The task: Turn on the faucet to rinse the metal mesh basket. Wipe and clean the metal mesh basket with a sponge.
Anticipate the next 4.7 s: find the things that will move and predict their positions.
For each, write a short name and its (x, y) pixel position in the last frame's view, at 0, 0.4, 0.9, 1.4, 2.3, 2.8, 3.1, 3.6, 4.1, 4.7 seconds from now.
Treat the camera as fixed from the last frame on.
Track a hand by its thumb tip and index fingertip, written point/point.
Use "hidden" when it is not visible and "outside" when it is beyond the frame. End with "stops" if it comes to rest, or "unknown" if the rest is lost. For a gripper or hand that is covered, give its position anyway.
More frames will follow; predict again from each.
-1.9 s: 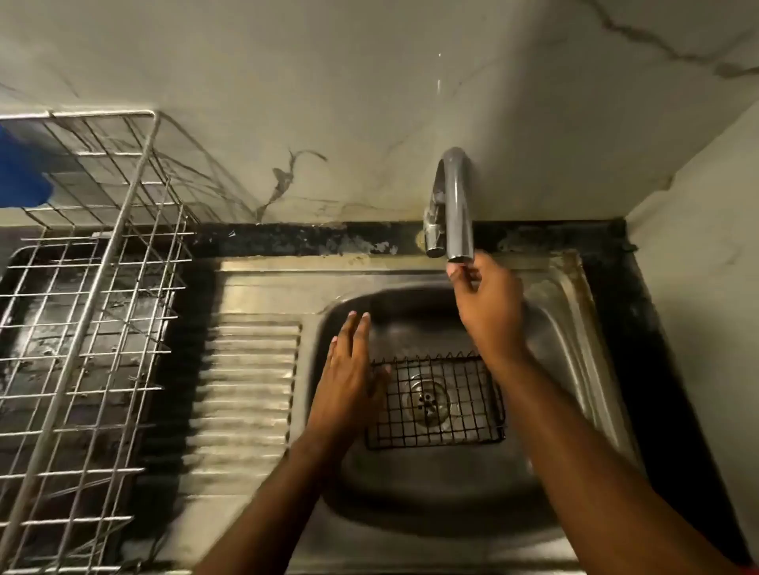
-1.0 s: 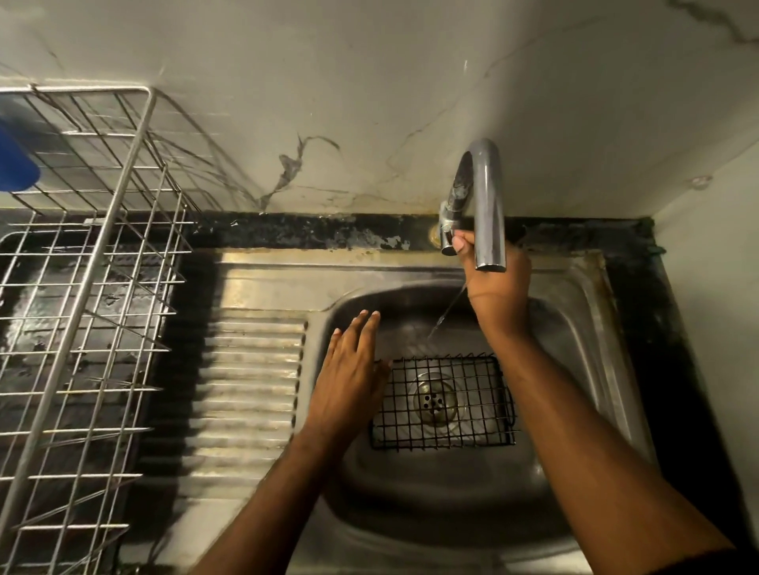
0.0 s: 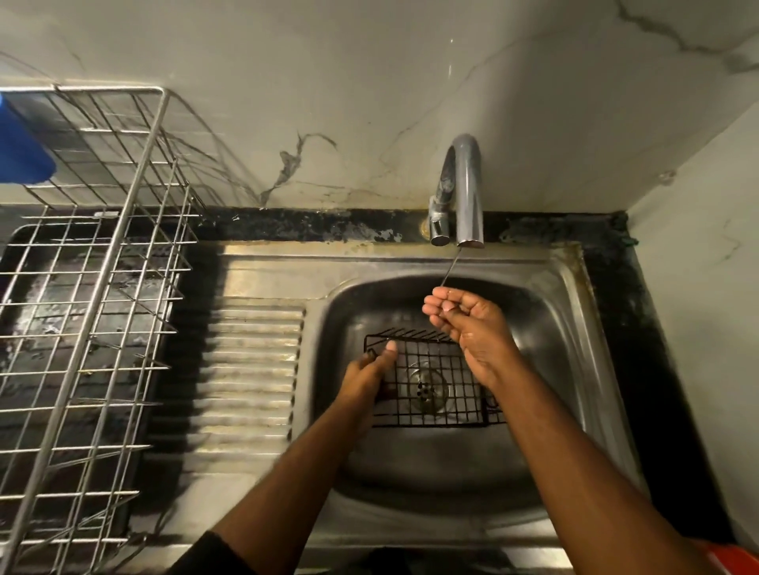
black wire mesh basket: (429, 379) (437, 341) (456, 337) (410, 355) (397, 337) (432, 333) (435, 345) (496, 400) (660, 519) (675, 523)
left hand: (397, 344)/(387, 356) (425, 300)/(438, 313) (428, 269)/(463, 279) (314, 300)/(334, 328) (347, 368)/(339, 358) (374, 403)/(358, 360) (346, 353)/(358, 370) (406, 369)/(405, 418) (575, 485)/(585, 448) (594, 512)/(617, 489)
right hand: (443, 307)/(435, 291) (469, 306)/(463, 283) (502, 329)/(494, 310) (488, 332)/(493, 316) (489, 342)/(489, 296) (502, 335)/(506, 334) (525, 334)/(527, 329) (582, 404)/(600, 384) (730, 560)/(727, 540) outside

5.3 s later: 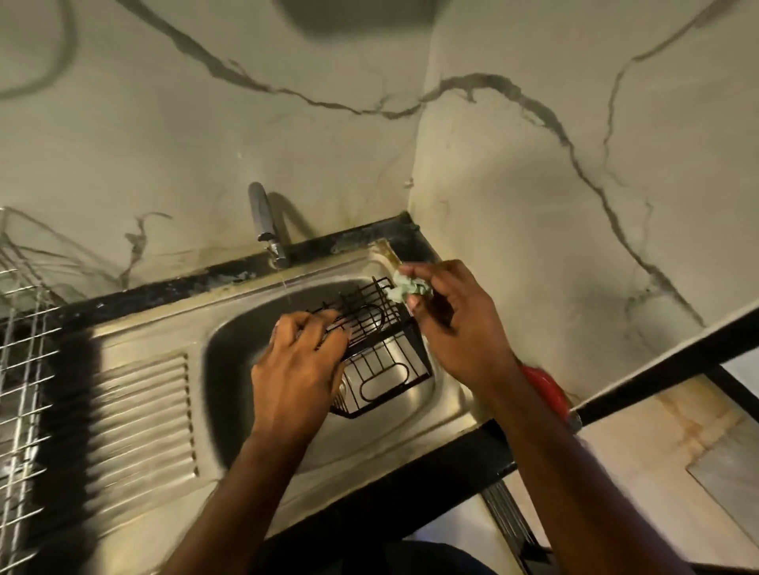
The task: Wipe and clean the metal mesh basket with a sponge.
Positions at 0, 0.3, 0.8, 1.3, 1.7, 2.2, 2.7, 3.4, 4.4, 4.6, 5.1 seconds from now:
black wire mesh basket: (371, 347) (336, 357) (308, 351) (276, 358) (277, 355) (288, 348) (269, 334) (249, 336) (259, 327) (251, 329) (253, 331)
small pale green sponge: (409, 288) (365, 303) (307, 286) (234, 325) (322, 321) (226, 318) (264, 295) (279, 303) (264, 290) (270, 302) (289, 296)
left hand: (337, 364)/(337, 340) (284, 344)/(285, 321) (283, 332)/(270, 348) (210, 305)/(265, 293) (195, 325)/(247, 309) (186, 321)/(250, 304) (165, 333)/(215, 302) (153, 339)/(184, 306) (162, 347)/(182, 312) (165, 343)/(184, 306) (172, 343)/(197, 304)
right hand: (413, 301)/(403, 266) (360, 313)/(345, 283) (321, 299)/(311, 268) (248, 367)/(227, 350) (336, 313)/(321, 305) (273, 334)/(242, 327) (298, 322)/(275, 285) (312, 325)/(277, 313) (270, 347)/(228, 329) (303, 317)/(284, 311) (316, 309)/(297, 293)

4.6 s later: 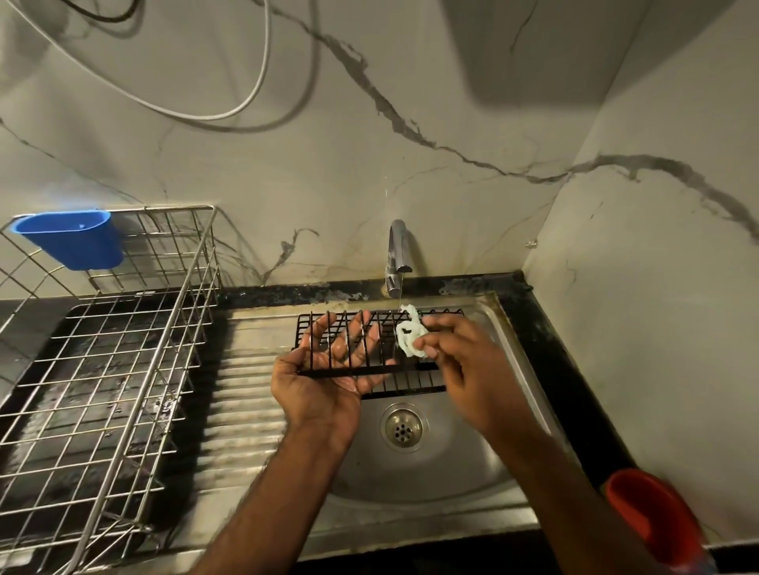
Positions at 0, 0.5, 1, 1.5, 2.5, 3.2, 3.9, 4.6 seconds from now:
black wire mesh basket: (384, 351) (386, 353) (387, 350) (379, 346) (389, 381) (404, 392) (432, 364) (422, 356)
small pale green sponge: (412, 332) (427, 330) (462, 323) (418, 325) (394, 321) (409, 326) (416, 344) (358, 375)
left hand: (314, 344)/(338, 317) (319, 346)/(348, 317) (319, 345)/(348, 317) (306, 345)/(333, 314) (304, 325)/(382, 333) (308, 313)/(371, 338) (351, 312)/(374, 343) (357, 316)/(374, 353)
right hand: (432, 352)/(415, 341) (443, 347)/(428, 328) (473, 340)/(456, 333) (430, 363)/(408, 344) (412, 335)/(394, 314) (412, 319)/(401, 317) (416, 357)/(393, 340) (371, 377)/(349, 364)

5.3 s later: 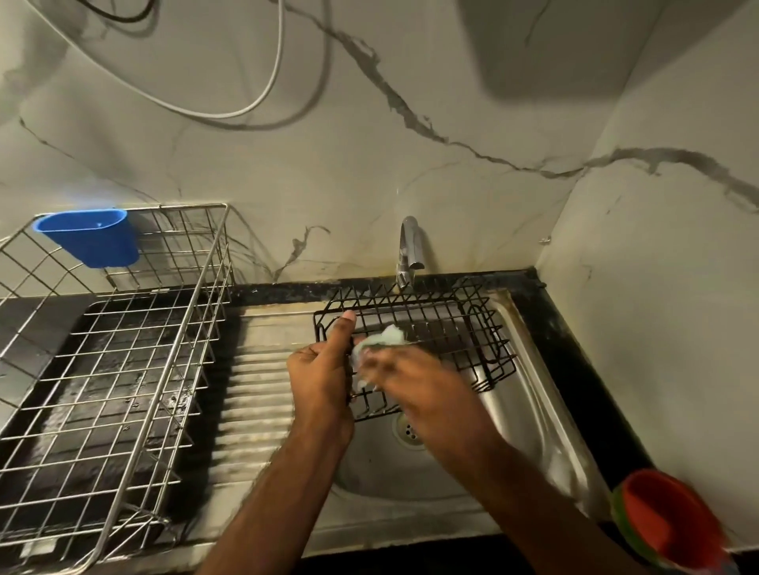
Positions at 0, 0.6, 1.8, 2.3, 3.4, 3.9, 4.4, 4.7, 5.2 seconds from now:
black wire mesh basket: (415, 346) (400, 340) (404, 347) (421, 345) (383, 330) (379, 337) (397, 348) (396, 358) (385, 356)
small pale green sponge: (378, 346) (401, 346) (473, 313) hidden (455, 306) (450, 296) (464, 302) (374, 301) (388, 315)
left hand: (357, 314)/(367, 343) (348, 317)/(351, 337) (350, 297)/(352, 342) (327, 304)/(336, 331) (328, 299)/(328, 322) (320, 301)/(317, 316) (337, 306)/(340, 337) (349, 310)/(355, 347) (311, 283)/(372, 348)
right hand: (385, 384)/(356, 363) (424, 373)/(396, 342) (485, 308)/(474, 281) (367, 345)/(327, 302) (470, 325)/(451, 298) (467, 338)/(450, 310) (478, 299)/(459, 284) (406, 321)/(382, 302) (401, 319)/(386, 297)

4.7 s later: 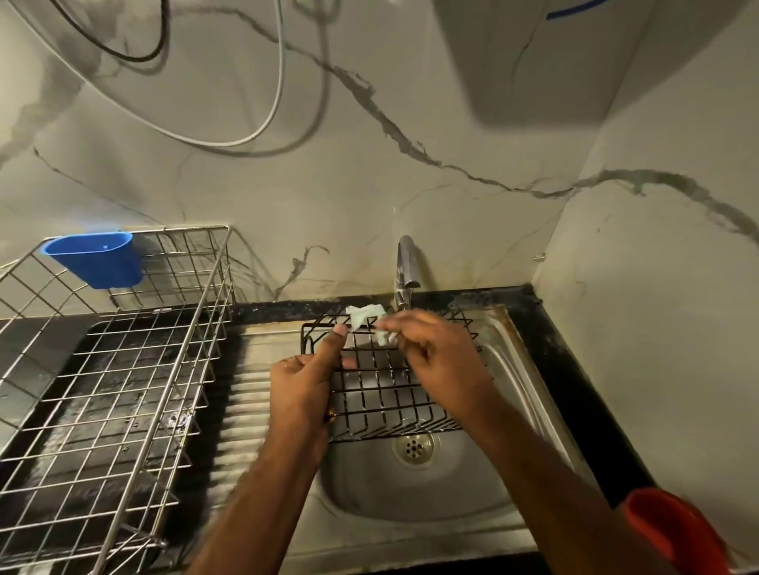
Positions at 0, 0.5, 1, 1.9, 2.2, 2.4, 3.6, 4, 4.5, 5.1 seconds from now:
black wire mesh basket: (391, 376) (380, 375) (378, 400) (385, 392) (376, 386) (379, 388) (378, 402) (382, 381) (399, 395) (361, 420)
small pale green sponge: (370, 320) (383, 334) (382, 328) (424, 304) (404, 339) (392, 345) (384, 321) (436, 316) (438, 326) (384, 409)
left hand: (345, 329)/(351, 365) (308, 304)/(368, 367) (355, 331)/(379, 386) (349, 327)/(364, 367) (328, 325)/(343, 358) (336, 325)/(349, 354) (356, 323)/(364, 355) (333, 325)/(340, 362) (357, 361)/(381, 392) (375, 357)/(389, 383)
right hand: (401, 340)/(378, 321) (395, 338)/(381, 317) (381, 315)/(381, 307) (422, 297)/(421, 289) (389, 373)/(366, 346) (391, 391)/(350, 388) (412, 326)/(382, 302) (452, 328)/(419, 298) (447, 337)/(415, 316) (393, 384)/(376, 374)

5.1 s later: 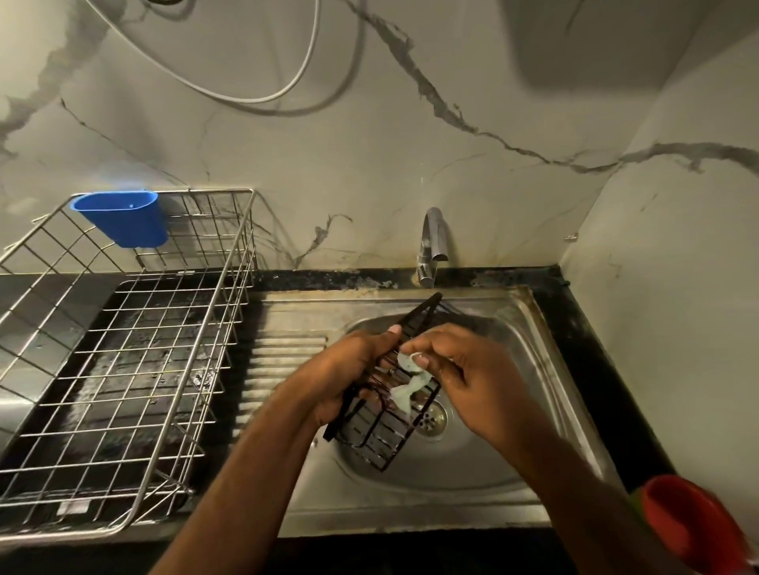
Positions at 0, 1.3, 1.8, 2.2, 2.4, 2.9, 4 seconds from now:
black wire mesh basket: (385, 389) (434, 367) (433, 353) (417, 356) (409, 351) (406, 343) (421, 350)
small pale green sponge: (410, 379) (380, 366) (410, 322) (471, 285) (469, 284) (411, 326) (493, 264)
left hand: (403, 327)/(415, 355) (396, 310)/(402, 339) (385, 306)/(401, 357) (362, 311)/(367, 356) (348, 307)/(354, 347) (340, 305)/(354, 335) (342, 317)/(356, 350)
right hand: (421, 356)/(404, 345) (403, 376)/(380, 369) (430, 348)/(407, 327) (498, 294)/(478, 282) (491, 303)/(474, 289) (449, 342)/(418, 328) (518, 267)/(510, 264)

